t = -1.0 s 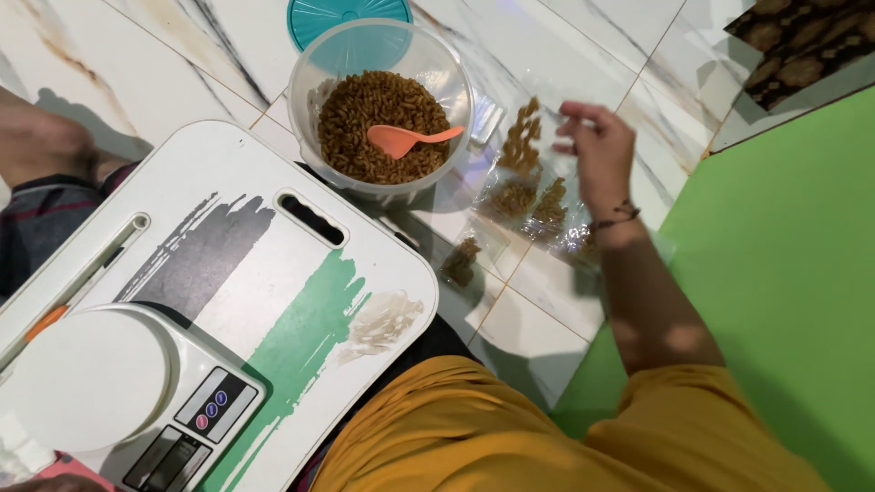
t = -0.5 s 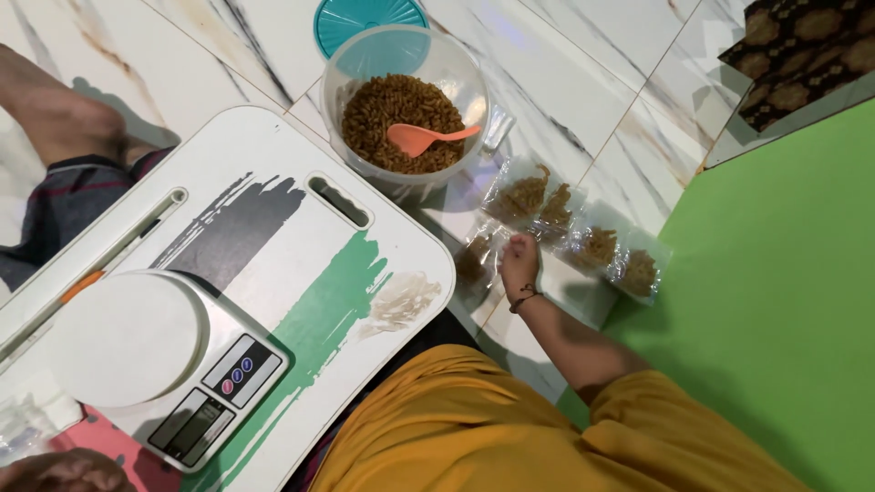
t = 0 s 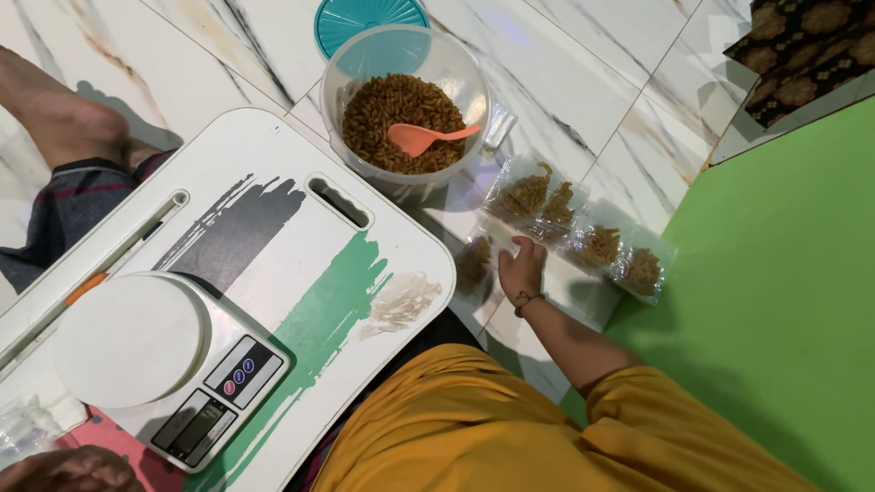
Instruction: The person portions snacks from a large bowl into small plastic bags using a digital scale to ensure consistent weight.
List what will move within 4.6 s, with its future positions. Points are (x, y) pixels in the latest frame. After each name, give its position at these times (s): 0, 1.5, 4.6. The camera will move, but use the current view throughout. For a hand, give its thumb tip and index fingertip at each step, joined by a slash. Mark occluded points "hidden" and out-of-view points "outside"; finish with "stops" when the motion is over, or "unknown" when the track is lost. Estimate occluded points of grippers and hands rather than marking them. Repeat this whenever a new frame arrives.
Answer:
left hand: (10, 466)/(18, 439) (52, 452)/(110, 471) unknown
right hand: (502, 252)/(514, 240) (515, 187)/(524, 173) (511, 160)/(542, 156)

